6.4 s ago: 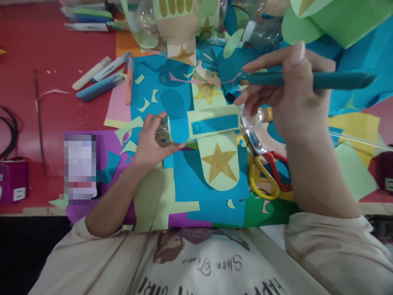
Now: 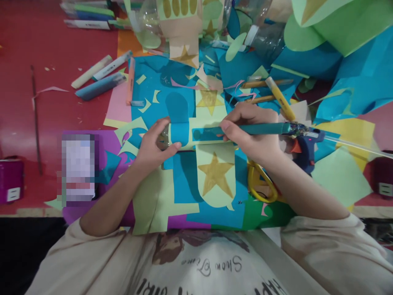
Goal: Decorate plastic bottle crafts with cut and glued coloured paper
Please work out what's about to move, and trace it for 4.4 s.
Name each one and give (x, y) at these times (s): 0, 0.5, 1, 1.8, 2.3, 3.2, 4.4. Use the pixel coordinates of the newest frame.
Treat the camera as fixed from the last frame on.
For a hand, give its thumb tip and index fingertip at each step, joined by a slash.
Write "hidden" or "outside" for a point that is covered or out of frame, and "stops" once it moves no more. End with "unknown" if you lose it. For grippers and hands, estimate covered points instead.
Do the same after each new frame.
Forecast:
teal marker pen: (255, 129) (254, 130) (249, 133) (254, 128) (254, 127) (249, 132) (248, 131)
left hand: (180, 143)/(173, 120) (183, 144)/(174, 128) stops
right hand: (217, 121)/(230, 136) (215, 124)/(232, 139) (211, 129)/(228, 141) (214, 128)/(240, 141) (217, 122)/(235, 137) (216, 126)/(230, 140) (217, 126)/(229, 141)

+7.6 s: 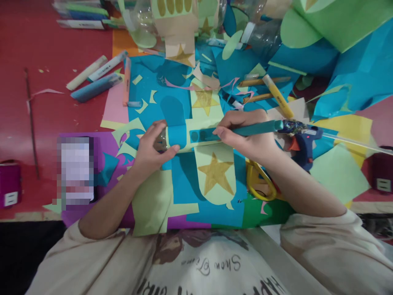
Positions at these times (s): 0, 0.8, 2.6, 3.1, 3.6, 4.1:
teal marker pen: (248, 129) (249, 128) (254, 126) (251, 127) (264, 121) (258, 122)
right hand: (212, 129)/(225, 142) (215, 125)/(226, 140) (215, 119)/(233, 134) (207, 127)/(231, 138) (217, 113)/(236, 132) (220, 117)/(237, 133)

